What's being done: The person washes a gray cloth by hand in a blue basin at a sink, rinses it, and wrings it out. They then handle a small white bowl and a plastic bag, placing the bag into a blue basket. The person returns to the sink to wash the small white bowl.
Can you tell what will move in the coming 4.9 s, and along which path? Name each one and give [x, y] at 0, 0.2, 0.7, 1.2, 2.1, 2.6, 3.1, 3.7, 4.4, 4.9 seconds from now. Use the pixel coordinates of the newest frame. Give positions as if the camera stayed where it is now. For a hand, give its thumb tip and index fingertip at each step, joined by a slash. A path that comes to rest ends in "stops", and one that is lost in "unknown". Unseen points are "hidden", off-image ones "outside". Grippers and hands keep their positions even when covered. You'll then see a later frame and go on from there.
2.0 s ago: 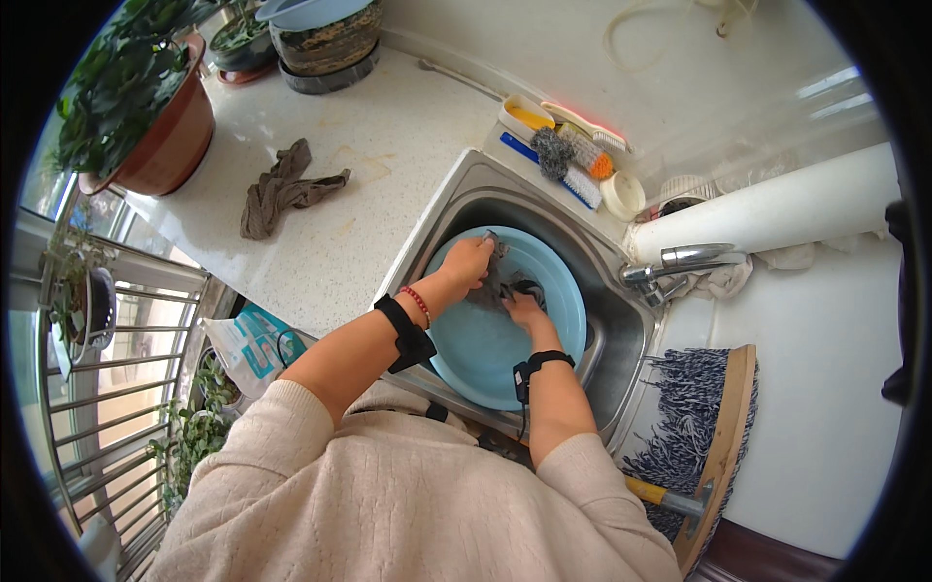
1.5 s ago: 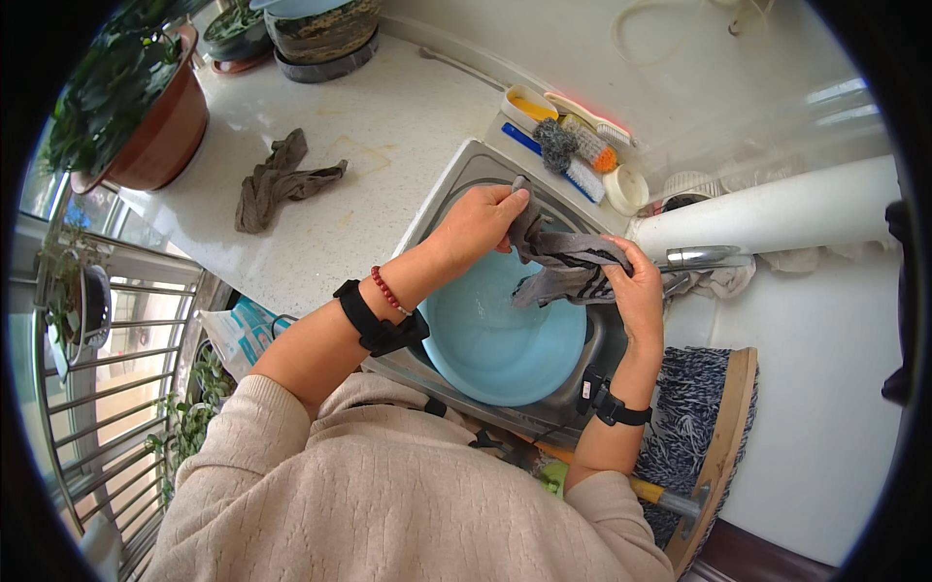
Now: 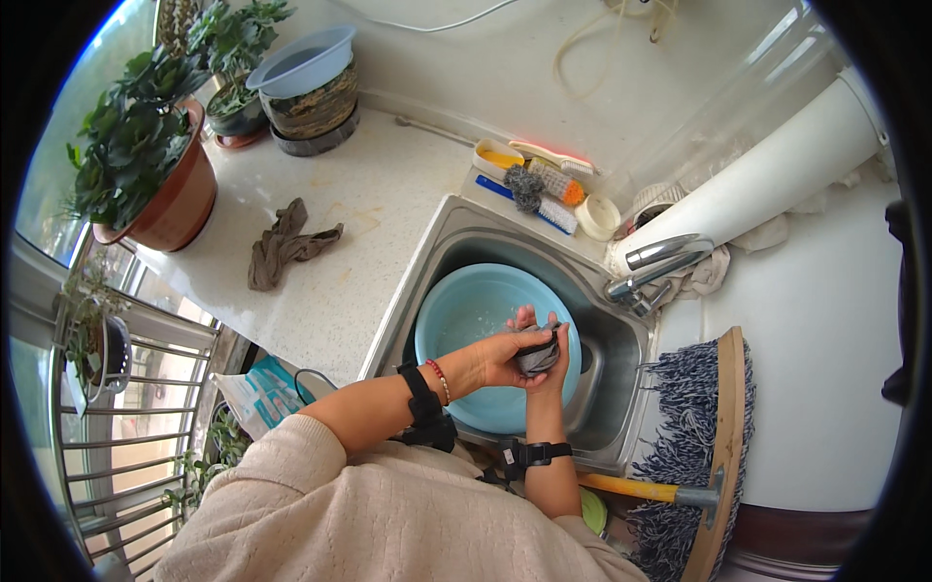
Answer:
gray cloth with black stripes: [537, 355] [530, 347] [528, 342] [514, 356] [474, 331] [343, 205] stops
small white bowl (soap dish): [497, 159] [497, 159] [497, 159] [497, 159] [497, 159] [497, 159] [492, 161] [453, 165] [429, 194] [306, 230]
yellow soap bar: [499, 157] [499, 157] [499, 157] [499, 157] [499, 157] [499, 157] [492, 162] [459, 173] [442, 208] [402, 221]
left hand: [548, 330]/[548, 333] [538, 365]/[532, 366] [539, 361]/[528, 363] [520, 365]/[514, 354] [493, 295]/[496, 280] [475, 182]/[481, 132] [484, 187]/[486, 150] [449, 197]/[459, 156] [435, 238]/[428, 183] [320, 275]/[313, 217]
right hand: [566, 324]/[552, 307] [538, 317]/[548, 301] [552, 307]/[552, 292] [541, 311]/[536, 311] [499, 323]/[507, 318] [390, 302]/[400, 282] [508, 190]/[515, 176] [474, 191]/[468, 183] [453, 229]/[456, 208] [400, 202]/[402, 201]

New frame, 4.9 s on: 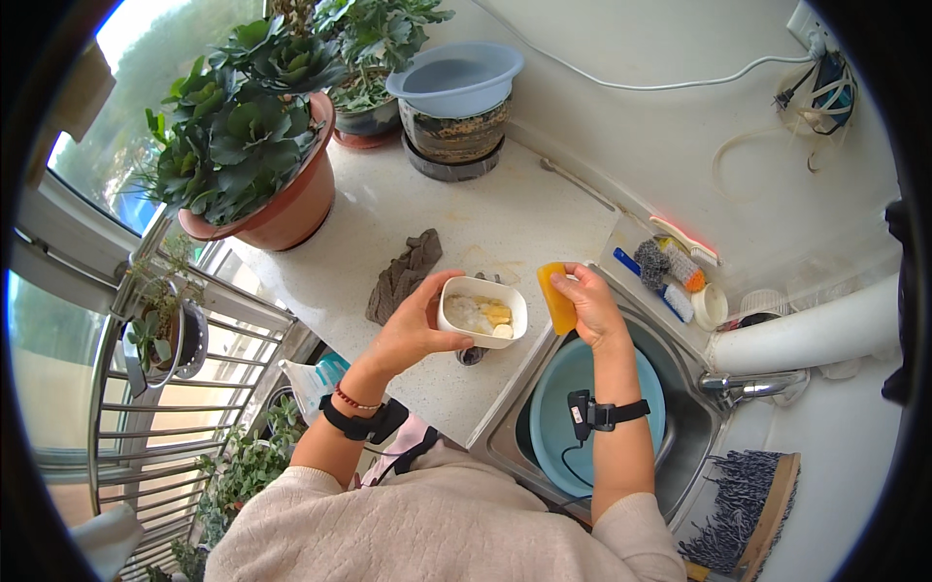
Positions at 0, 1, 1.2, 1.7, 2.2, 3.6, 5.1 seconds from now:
small white bowl (soap dish): [482, 311] [457, 289] [481, 284] [510, 282] [516, 302] [202, 578] hidden
yellow soap bar: [556, 297] [633, 264] [628, 254] [605, 279] [596, 258] hidden hidden
left hand: [473, 346]/[467, 274] [455, 351]/[460, 274] [472, 348]/[474, 273] [497, 345]/[502, 269] [503, 358]/[514, 273] [240, 562]/[198, 537] outside
right hand: [554, 273]/[551, 267] [635, 248]/[638, 248] [627, 239]/[632, 236] [605, 265]/[612, 258] [590, 294]/[593, 279] [248, 539]/[205, 508] outside

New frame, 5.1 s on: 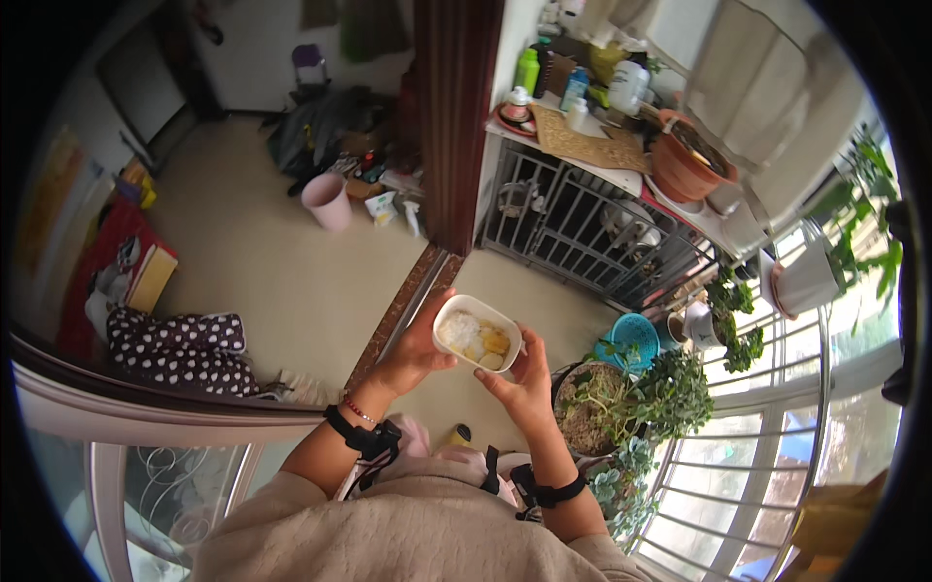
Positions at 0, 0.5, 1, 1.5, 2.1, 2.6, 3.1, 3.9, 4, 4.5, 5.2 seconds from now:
small white bowl (soap dish): [476, 333] [573, 203] [623, 174] [611, 155] [643, 190] [639, 192] [631, 174] stops
left hand: [456, 361]/[455, 292] [442, 223]/[449, 209] [434, 168]/[438, 164] [441, 153]/[443, 149] [462, 151]/[464, 149] [465, 150]/[467, 149] [417, 141]/[420, 139] [328, 132]/[335, 128] [329, 135]/[328, 130] [296, 113]/[298, 107] [285, 118]/[288, 116]
right hand: [476, 372]/[513, 325] [567, 238]/[598, 231] [616, 190]/[639, 196] [604, 174]/[628, 178] [634, 205]/[656, 217] [634, 205]/[657, 215] [602, 204]/[602, 208] [339, 117]/[332, 122] [329, 120]/[324, 123] [335, 77]/[333, 79] [377, 113]/[377, 116]

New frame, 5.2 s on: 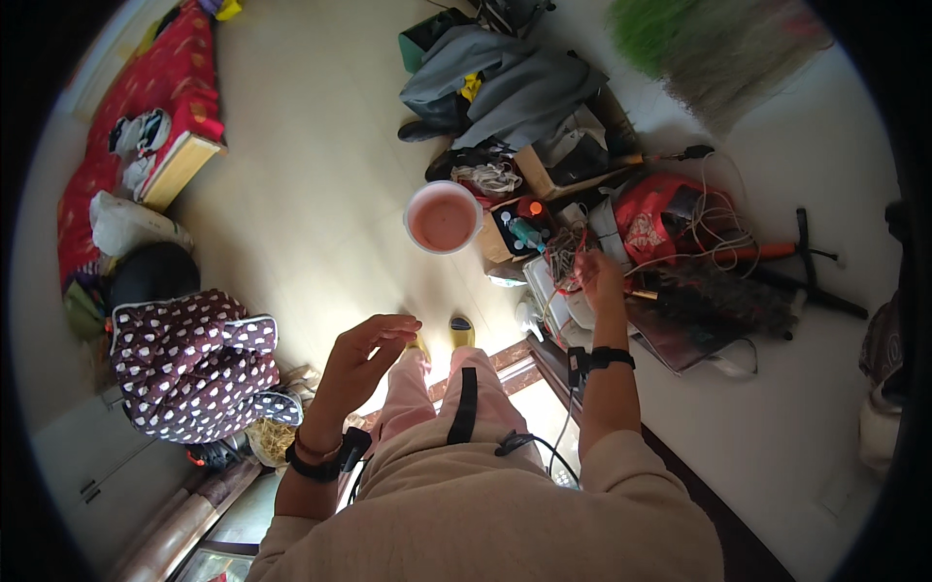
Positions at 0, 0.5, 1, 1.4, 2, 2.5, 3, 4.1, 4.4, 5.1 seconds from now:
clear plastic bag with green print: hidden hidden hidden [490, 186] [509, 157] [555, 404] [496, 573] [559, 499] [570, 494] [578, 498]
left hand: [400, 340]/[412, 323] [399, 234]/[407, 227] [400, 235]/[405, 233] [408, 223]/[412, 222] [482, 167]/[489, 160] [507, 371]/[529, 375] [513, 517]/[527, 518] [590, 474]/[586, 473] [596, 484]/[594, 480] [589, 496]/[586, 493]
right hand: [596, 250]/[591, 252] [494, 232]/[494, 236] [482, 203]/[486, 203] [506, 189]/[511, 189] [504, 237]/[507, 231] [528, 454]/[543, 429] outside [531, 533]/[541, 526] [571, 518]/[566, 516] [563, 494]/[561, 492]

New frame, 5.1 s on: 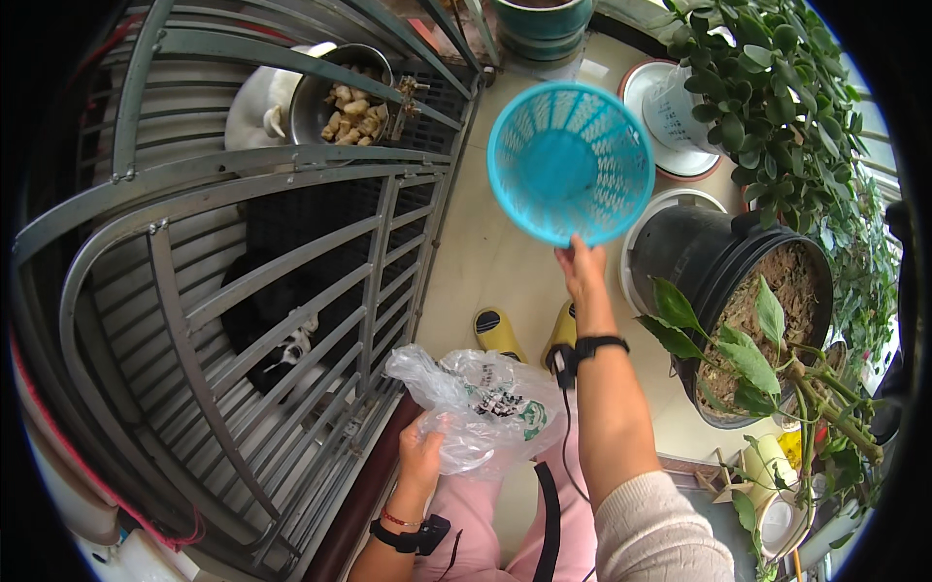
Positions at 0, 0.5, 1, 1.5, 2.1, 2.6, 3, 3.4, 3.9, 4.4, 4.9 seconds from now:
clear plastic bag with green print: [481, 407] [487, 367] [539, 327] [537, 268] [540, 258] [537, 241] [548, 259] [547, 290] [520, 358] [505, 505] outside
blue plastic basket: [569, 163] [556, 224] [556, 224] [556, 224] [556, 224] [556, 224] [553, 266] [548, 289] [525, 373] outside outside
left hand: [445, 425]/[453, 414] [451, 395]/[456, 378] [458, 330]/[460, 319] [461, 260]/[465, 254] [548, 284]/[543, 266] [531, 227]/[513, 193] [521, 224]/[501, 207] [459, 271]/[463, 262] [430, 372]/[434, 344] [413, 516]/[396, 491] outside
right hand: [572, 233]/[575, 230] [561, 369]/[567, 315] [613, 290]/[609, 267] [521, 264]/[536, 253] [569, 260]/[567, 248] [569, 241]/[571, 196] [581, 214]/[608, 190] [601, 258]/[606, 256] [598, 312]/[603, 310] [649, 490]/[651, 436] outside

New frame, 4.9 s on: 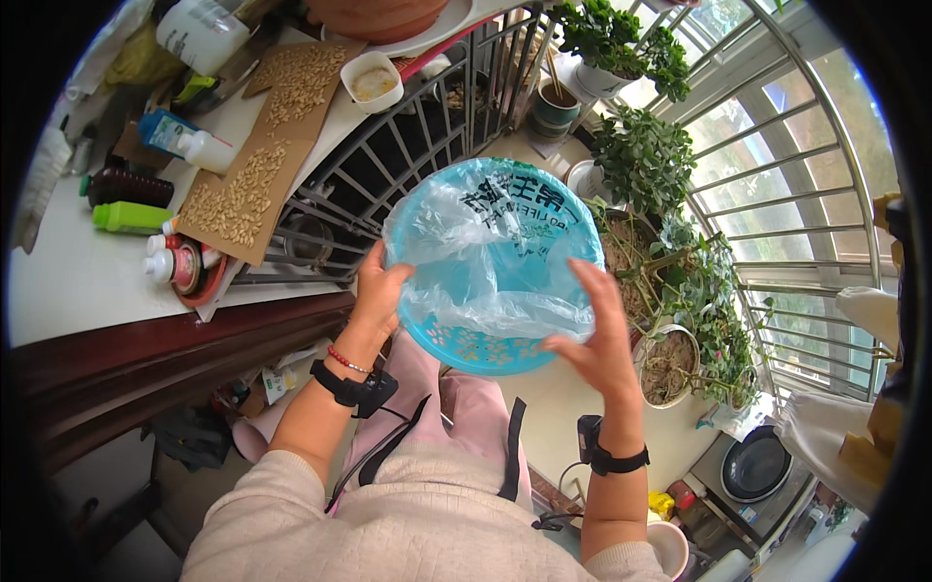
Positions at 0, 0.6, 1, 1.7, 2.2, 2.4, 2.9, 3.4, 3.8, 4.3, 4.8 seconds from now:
clear plastic bag with green print: [492, 255] [486, 231] [548, 267] [543, 297] [568, 320] [566, 292] [520, 204] [552, 227] [580, 251] [569, 256] [500, 244]
blue plastic basket: [494, 266] [477, 235] [532, 285] [516, 336] [559, 375] [559, 325] [514, 196] [552, 229] [590, 247] [573, 259] [485, 236]
left hand: [413, 268]/[410, 237] [410, 257]/[399, 228] [453, 280]/[451, 240] [434, 303]/[440, 255] [467, 320]/[482, 264] [454, 289]/[461, 236] [424, 224]/[409, 185] [437, 241]/[430, 193] [472, 265]/[433, 171] [376, 220]/[398, 214] [427, 268]/[429, 244]
right hand: [566, 318]/[585, 279] [519, 362]/[508, 346] [520, 268]/[524, 237] [497, 258]/[508, 237] [499, 270]/[500, 248] [506, 292]/[512, 272] [528, 362]/[516, 351] [688, 311]/[684, 291] [661, 303]/[658, 285] [644, 311]/[642, 292] [568, 251]/[592, 227]

